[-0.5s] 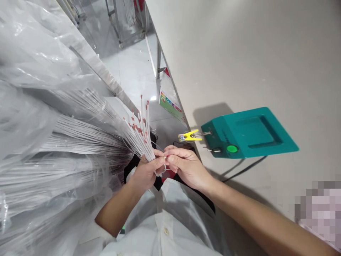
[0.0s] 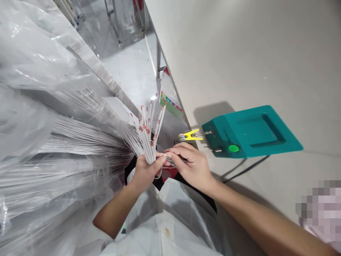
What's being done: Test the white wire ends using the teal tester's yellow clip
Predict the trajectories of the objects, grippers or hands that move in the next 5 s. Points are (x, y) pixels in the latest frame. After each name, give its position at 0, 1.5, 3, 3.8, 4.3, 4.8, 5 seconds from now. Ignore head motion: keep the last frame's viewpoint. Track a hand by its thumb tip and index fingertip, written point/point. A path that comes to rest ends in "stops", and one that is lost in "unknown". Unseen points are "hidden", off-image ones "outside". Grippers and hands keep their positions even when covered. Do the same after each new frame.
bundle of white wires with copper tips: (149, 147) (160, 148) (161, 135) (145, 145) (148, 147) (162, 153) (146, 149)
left hand: (166, 156)/(167, 157) (169, 159)/(168, 159) (177, 144)/(173, 133) (164, 157)/(163, 155) (162, 155)/(162, 154) (172, 166)/(172, 167) (162, 155)/(166, 158)
right hand: (169, 154)/(165, 154) (179, 159)/(177, 159) (189, 141)/(184, 124) (165, 158)/(162, 152) (164, 156)/(162, 150) (167, 151)/(167, 159) (171, 149)/(177, 163)

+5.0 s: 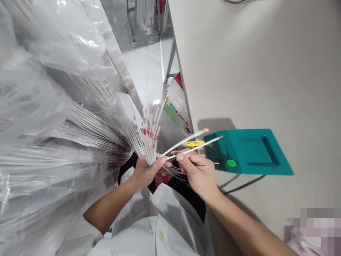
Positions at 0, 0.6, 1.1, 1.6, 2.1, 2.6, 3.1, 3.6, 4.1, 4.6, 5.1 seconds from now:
bundle of white wires with copper tips: (150, 149) (149, 144) (154, 149) (156, 150) (153, 149) (152, 149) (154, 148) (158, 153) (152, 150) stops
left hand: (167, 158)/(169, 162) (167, 152)/(168, 151) (169, 158)/(169, 158) (171, 160)/(170, 163) (169, 159)/(169, 160) (169, 159)/(167, 159) (171, 160)/(171, 162) (172, 165)/(169, 171) (169, 166)/(167, 168) (170, 163)/(170, 167) (170, 161)/(168, 164)
right hand: (177, 154)/(181, 169) (164, 166)/(162, 175) (177, 157)/(171, 155) (174, 157)/(171, 159) (174, 157)/(171, 158) (173, 156)/(172, 157) (175, 157)/(173, 161) (174, 165)/(169, 163) (172, 166)/(170, 165) (174, 160)/(168, 163) (173, 157)/(169, 160)

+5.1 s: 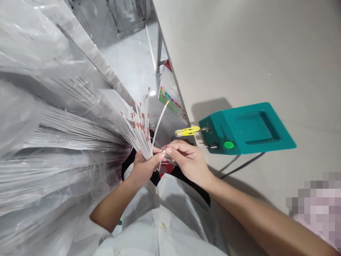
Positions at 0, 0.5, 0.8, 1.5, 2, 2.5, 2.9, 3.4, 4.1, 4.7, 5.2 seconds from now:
bundle of white wires with copper tips: (144, 145) (141, 143) (147, 145) (150, 138) (156, 129) (165, 129) (162, 130) (146, 137) (147, 146) (154, 145) (142, 141)
left hand: (164, 153)/(164, 156) (160, 150)/(160, 152) (165, 158)/(165, 161) (167, 148)/(163, 136) (177, 139)/(172, 127) (179, 139)/(176, 128) (177, 140)/(173, 129) (166, 147)/(164, 146) (165, 157)/(164, 155) (170, 156)/(170, 159) (159, 145)/(159, 145)
right hand: (167, 149)/(164, 152) (173, 150)/(167, 146) (169, 156)/(163, 155) (192, 141)/(188, 131) (200, 129)/(191, 131) (198, 128)/(193, 132) (185, 139)/(182, 118) (176, 148)/(168, 142) unknown

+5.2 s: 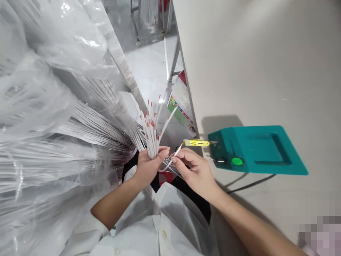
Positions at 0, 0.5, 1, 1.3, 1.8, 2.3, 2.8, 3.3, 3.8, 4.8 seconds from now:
bundle of white wires with copper tips: (152, 143) (153, 144) (153, 145) (159, 148) (153, 147) (158, 153) (152, 149) (151, 147) (151, 149) (155, 154)
left hand: (168, 149)/(168, 150) (171, 152)/(169, 149) (172, 152)/(171, 152) (176, 157)/(175, 157) (171, 157)/(169, 164) (175, 167)/(172, 172) (172, 163)/(170, 165) (171, 160)/(169, 162) (171, 162)/(170, 163) (171, 166)/(169, 169)
right hand: (173, 158)/(173, 163) (179, 155)/(177, 159) (183, 153)/(176, 150) (180, 154)/(177, 156) (180, 155)/(176, 157) (176, 166)/(173, 170) (176, 161)/(169, 161) (176, 155)/(172, 157) (176, 155)/(173, 160) (174, 166)/(170, 164)

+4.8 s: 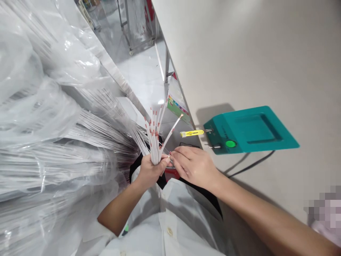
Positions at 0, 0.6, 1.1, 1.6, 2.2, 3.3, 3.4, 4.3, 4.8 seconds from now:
bundle of white wires with copper tips: (155, 149) (149, 146) (164, 147) (162, 135) (167, 130) (159, 133) (156, 134) (154, 140) (158, 144)
left hand: (170, 158)/(170, 161) (167, 154)/(168, 156) (176, 160)/(174, 161) (177, 144)/(174, 134) (183, 138)/(179, 129) (174, 142)/(171, 138) (172, 143)/(171, 142) (170, 149)/(170, 147) (172, 152)/(176, 151)
right hand: (173, 157)/(170, 156) (177, 154)/(172, 150) (179, 157)/(181, 163) (199, 133)/(196, 134) (198, 130)/(200, 136) (189, 142)/(183, 134) (185, 146)/(178, 140) (177, 149)/(173, 142) (179, 143)/(178, 146)

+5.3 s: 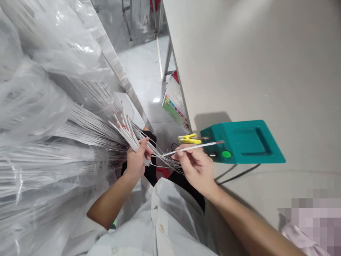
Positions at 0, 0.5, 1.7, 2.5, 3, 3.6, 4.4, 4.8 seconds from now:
bundle of white wires with copper tips: (133, 142) (149, 143) (152, 147) (150, 147) (149, 146) (154, 150) (162, 151) (157, 140)
left hand: (148, 140)/(151, 139) (165, 152)/(166, 151) (168, 157)/(167, 162) (168, 159)/(169, 161) (168, 158)/(168, 159) (170, 158)/(168, 163) (171, 164)/(170, 165) (171, 151)/(168, 140)
right hand: (178, 153)/(175, 153) (167, 160)/(161, 161) (173, 155)/(170, 153) (171, 156)/(168, 157) (172, 154)/(169, 154) (172, 159)/(167, 157) (171, 162)/(170, 164) (195, 146)/(190, 136)

